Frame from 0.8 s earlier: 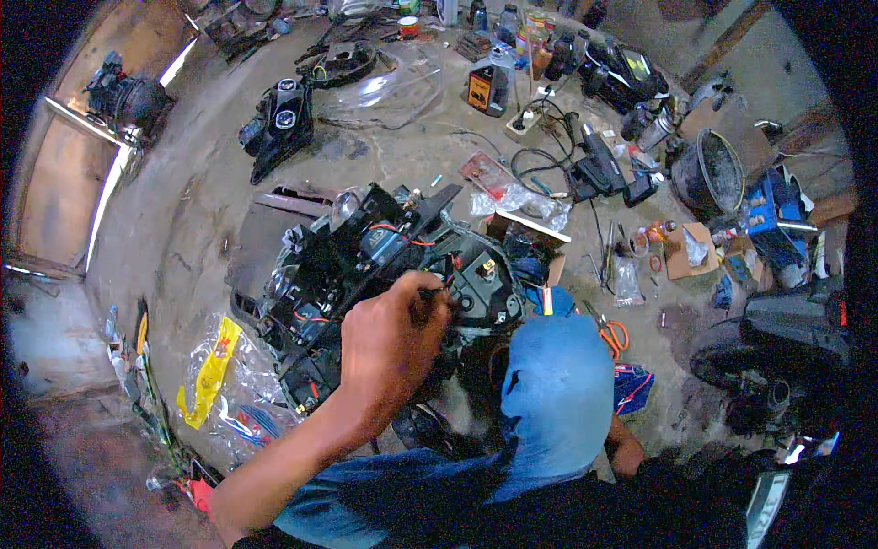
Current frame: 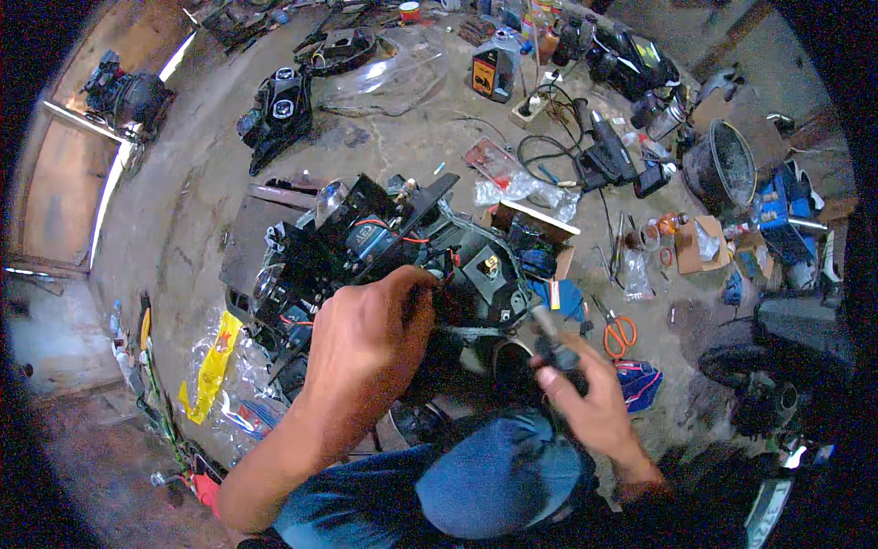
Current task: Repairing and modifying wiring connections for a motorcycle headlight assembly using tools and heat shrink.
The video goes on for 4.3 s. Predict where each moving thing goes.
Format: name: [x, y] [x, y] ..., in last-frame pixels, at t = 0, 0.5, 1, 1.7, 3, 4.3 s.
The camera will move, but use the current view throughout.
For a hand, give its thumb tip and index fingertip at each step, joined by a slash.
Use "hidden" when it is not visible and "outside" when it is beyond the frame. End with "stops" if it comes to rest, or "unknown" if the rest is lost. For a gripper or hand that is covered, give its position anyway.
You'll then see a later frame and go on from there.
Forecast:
black torch lighter with metal nozzle: [557, 351] [477, 352] [471, 346] [468, 340] [472, 337] [478, 333]
left hand: [432, 301]/[430, 287] [437, 292]/[431, 285] [436, 287]/[433, 279] [437, 285]/[436, 279] [448, 281]/[442, 283] [427, 282]/[439, 282]
right hand: [545, 372]/[547, 329] [471, 376]/[470, 357] [459, 370]/[454, 364] [456, 367]/[453, 355] [470, 359]/[472, 334] [492, 351]/[467, 354]

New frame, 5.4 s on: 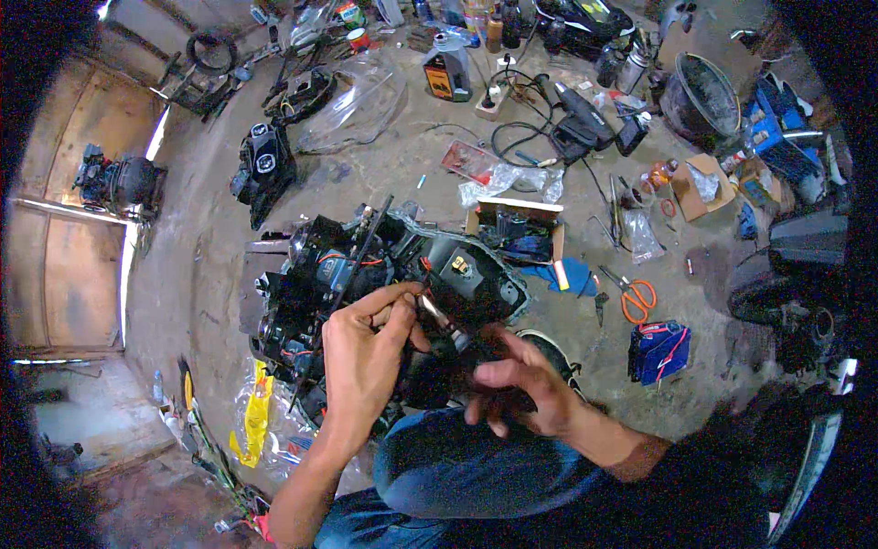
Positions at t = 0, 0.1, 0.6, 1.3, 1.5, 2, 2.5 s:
black torch lighter with metal nozzle: [462, 339] [468, 336] [467, 340] [609, 348] [608, 356] hidden hidden
left hand: [407, 296]/[417, 292] [407, 297]/[416, 293] [405, 299]/[414, 291] [417, 316]/[409, 298] [418, 318]/[407, 301] [420, 315]/[403, 299] [432, 304]/[412, 299]
right hand: [480, 366]/[455, 347] [480, 362]/[456, 362] [490, 329]/[454, 374] [605, 361]/[608, 354] [607, 373]/[613, 360] [508, 288]/[486, 268] [455, 280]/[439, 267]

